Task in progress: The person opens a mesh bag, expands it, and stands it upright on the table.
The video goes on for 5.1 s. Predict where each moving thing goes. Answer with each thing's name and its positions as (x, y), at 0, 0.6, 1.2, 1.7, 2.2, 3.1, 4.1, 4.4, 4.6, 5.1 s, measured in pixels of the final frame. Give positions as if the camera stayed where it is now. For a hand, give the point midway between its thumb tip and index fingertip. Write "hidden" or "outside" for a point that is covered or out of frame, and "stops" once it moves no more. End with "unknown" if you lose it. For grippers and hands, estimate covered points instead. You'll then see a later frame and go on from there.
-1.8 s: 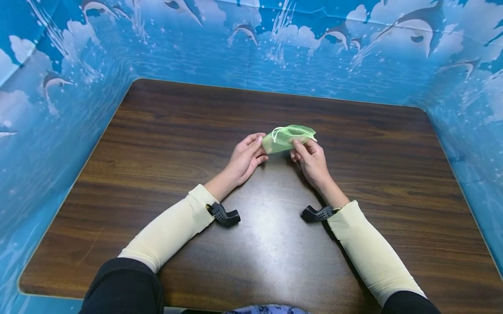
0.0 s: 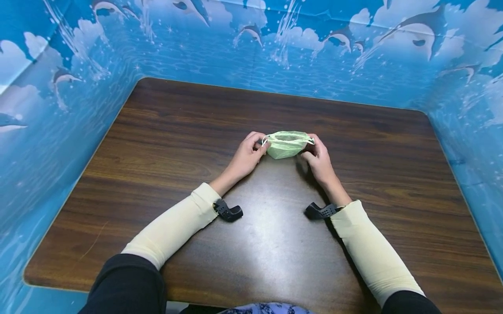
green mesh drawstring bag: (286, 145) (282, 126) (293, 137) (282, 134) (291, 134) (285, 137) (285, 138) (280, 131) (283, 134) (284, 132)
left hand: (265, 142) (263, 130) (275, 148) (265, 152) (268, 150) (260, 144) (267, 138) (264, 132) stops

